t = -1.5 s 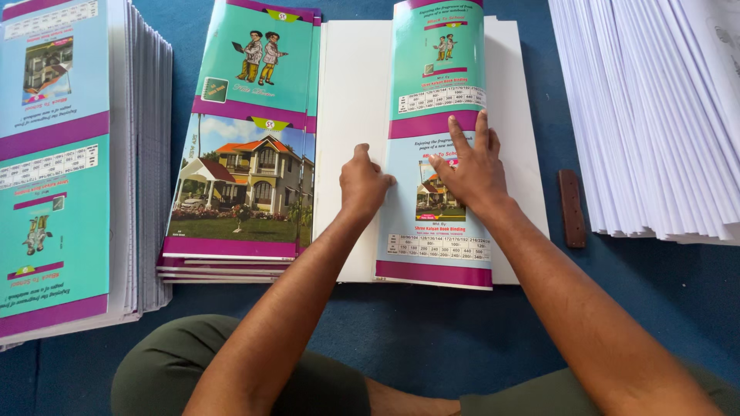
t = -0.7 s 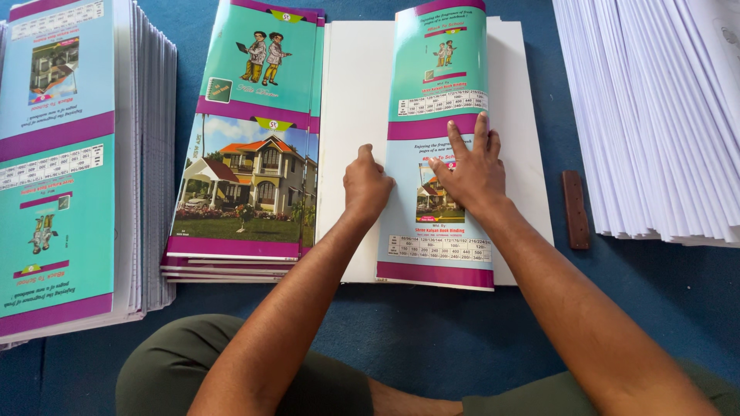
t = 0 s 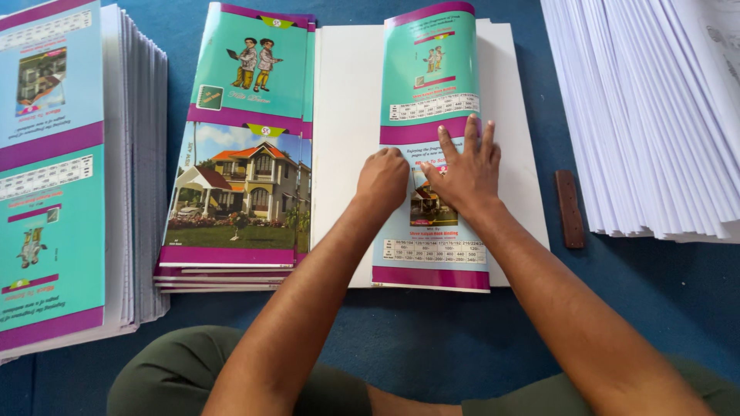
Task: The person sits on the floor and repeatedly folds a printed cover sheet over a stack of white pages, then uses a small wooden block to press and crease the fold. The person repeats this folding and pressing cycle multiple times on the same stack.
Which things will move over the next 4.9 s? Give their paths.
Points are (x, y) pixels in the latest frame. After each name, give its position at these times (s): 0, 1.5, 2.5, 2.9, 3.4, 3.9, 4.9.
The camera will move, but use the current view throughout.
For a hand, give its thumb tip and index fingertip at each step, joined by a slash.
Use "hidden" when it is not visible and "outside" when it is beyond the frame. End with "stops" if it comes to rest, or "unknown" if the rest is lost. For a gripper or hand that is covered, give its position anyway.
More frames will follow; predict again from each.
printed cover sheet: (431, 146) (430, 136) (424, 131) (425, 133) (426, 133) (427, 139) (430, 159)
small brown wooden block: (569, 209) (569, 209) (554, 205) (534, 146) (481, 167) (480, 136) (483, 77)
left hand: (395, 179)/(399, 176) (427, 196)/(423, 158) (415, 195)/(418, 154) (416, 195)/(419, 153) (417, 195)/(419, 156) (420, 201)/(420, 161) (422, 204)/(423, 178)
right hand: (423, 167)/(442, 128) (441, 165)/(447, 133) (542, 206)/(559, 193) (522, 155)/(531, 144) (479, 172)/(467, 149) (481, 147)/(472, 125) (482, 89)/(483, 65)

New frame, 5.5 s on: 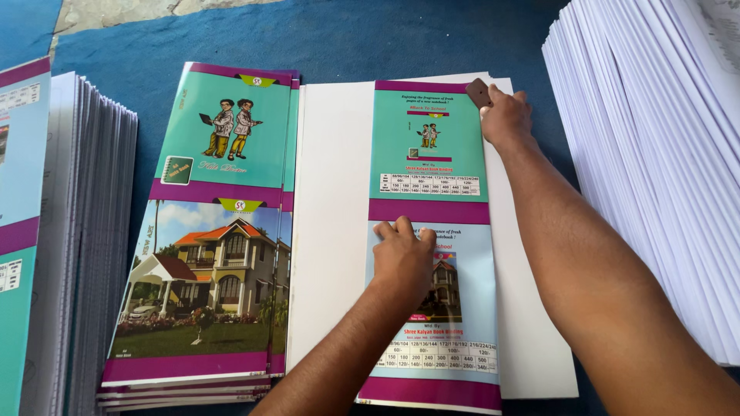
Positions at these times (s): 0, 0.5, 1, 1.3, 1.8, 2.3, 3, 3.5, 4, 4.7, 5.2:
printed cover sheet: (429, 214) (429, 215) (426, 207) (425, 200) (422, 191) (417, 186) (415, 184) (414, 183) (412, 182) (410, 181) (389, 174)
small brown wooden block: (484, 99) (484, 99) (479, 137) (477, 159) (475, 210) (479, 271) (477, 354) (506, 299) (570, 263) (572, 241) (572, 241)
left hand: (420, 276)/(421, 232) (420, 269)/(422, 230) (419, 264)/(420, 222) (416, 250)/(419, 218) (416, 243)/(417, 205) (411, 237)/(412, 200) (410, 243)/(409, 195) (412, 239)/(402, 199) (425, 224)/(423, 215) (461, 255)/(450, 207) (436, 233)/(427, 198)
right hand: (485, 110)/(493, 86) (482, 109)/(490, 83) (476, 143)/(476, 115) (472, 165)/(469, 136) (473, 211)/(463, 185) (481, 261)/(459, 241) (486, 332)/(459, 326) (491, 286)/(478, 262) (555, 239)/(562, 216) (502, 236)/(520, 236) (504, 233)/(521, 234)

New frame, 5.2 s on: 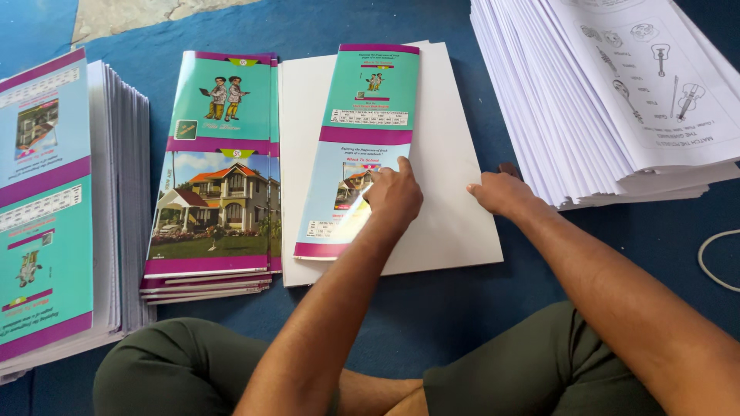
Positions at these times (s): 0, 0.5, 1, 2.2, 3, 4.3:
printed cover sheet: (363, 141) (348, 127) (314, 110) (231, 144) stops
printed cover sheet: (434, 159) (434, 159) (434, 159) (434, 159) (368, 157) (369, 139)
left hand: (408, 188)/(398, 160) (369, 158)/(364, 130) (304, 127)/(298, 90) (193, 178)/(190, 159) (225, 180)/(215, 163) (298, 186)/(297, 198)
right hand: (467, 183)/(483, 186) (470, 182)/(486, 185) (474, 182)/(489, 184) (481, 182)/(496, 179) (467, 188)/(500, 180) (484, 156)/(490, 144)

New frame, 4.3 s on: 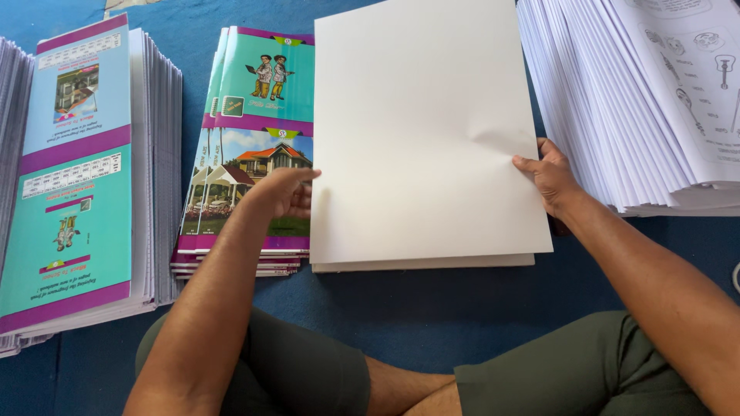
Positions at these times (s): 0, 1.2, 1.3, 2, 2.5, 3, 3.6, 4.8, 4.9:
printed cover sheet: (425, 129) (418, 146) (419, 144) (424, 137) (443, 143) (438, 143) (428, 144) (412, 130) (412, 130)
left hand: (321, 172)/(318, 184) (329, 222)/(318, 224) (329, 222)/(322, 221) (328, 203)/(316, 185) (340, 201)/(334, 187) (346, 203)/(343, 190) (351, 203)/(346, 197) (381, 166)/(379, 177) (380, 165)/(379, 174)
right hand: (513, 156)/(518, 145) (494, 194)/(507, 196) (494, 192)/(507, 194) (511, 173)/(521, 164) (540, 150)/(537, 157) (517, 137)/(518, 150) (475, 152)/(489, 138) (389, 174)/(390, 160) (397, 161)/(395, 148)

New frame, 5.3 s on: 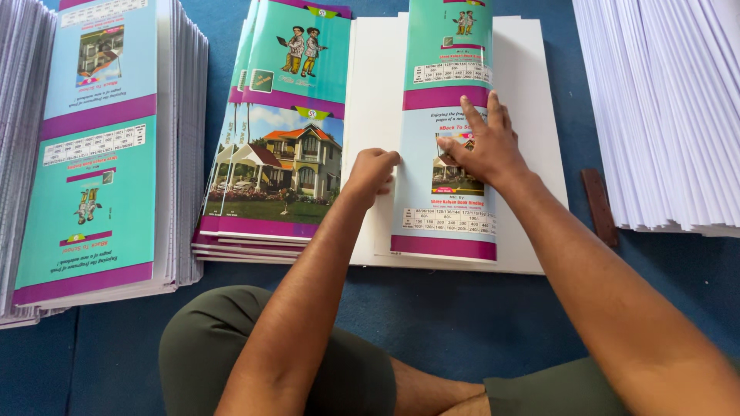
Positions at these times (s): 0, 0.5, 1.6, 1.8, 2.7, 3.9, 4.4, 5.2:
printed cover sheet: (446, 120) (443, 123) (438, 124) (439, 124) (436, 129) (433, 126) (431, 121) (429, 121)
small brown wooden block: (599, 208) (599, 208) (599, 208) (599, 208) (599, 208) (599, 208) (592, 200) (583, 189)
left hand: (400, 157)/(399, 162) (399, 174)/(374, 154) (381, 171)/(379, 152) (388, 170)/(394, 154) (424, 182)/(429, 154) (419, 184)/(421, 147) (415, 180)/(418, 146) (404, 189)/(417, 148)
right hand: (441, 142)/(464, 99) (430, 150)/(453, 107) (423, 156)/(445, 113) (422, 156)/(444, 114) (433, 149)/(450, 116) (485, 139)/(489, 119) (564, 187)/(572, 185) (558, 175)/(574, 163)

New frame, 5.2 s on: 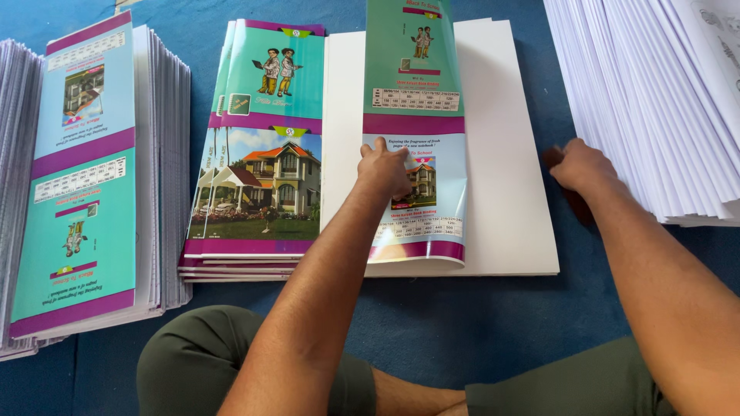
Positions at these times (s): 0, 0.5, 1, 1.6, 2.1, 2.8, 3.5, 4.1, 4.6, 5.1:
printed cover sheet: (415, 127) (415, 129) (418, 130) (417, 136) (420, 142) (419, 154) (420, 156) (416, 153) (414, 144) (412, 137)
small brown wooden block: (568, 185) (480, 147) (465, 163) (466, 114) (462, 81) (459, 42) (463, 23) (465, 60) (464, 101) (463, 160)
left hand: (395, 196)/(407, 154) (395, 199)/(406, 154) (404, 189)/(407, 149) (416, 185)/(417, 146) (416, 207)/(418, 152) (415, 221)/(416, 164) (414, 230)/(417, 167) (411, 204)/(415, 163) (399, 180)/(409, 155) (394, 180)/(402, 151)
right hand: (551, 170)/(567, 157) (484, 156)/(475, 130) (471, 174)/(458, 153) (469, 134)/(461, 113) (466, 108)/(460, 87) (467, 74)/(470, 52) (471, 55)/(481, 35) (461, 94)/(462, 71) (454, 127)/(451, 103) (453, 176)/(440, 154)

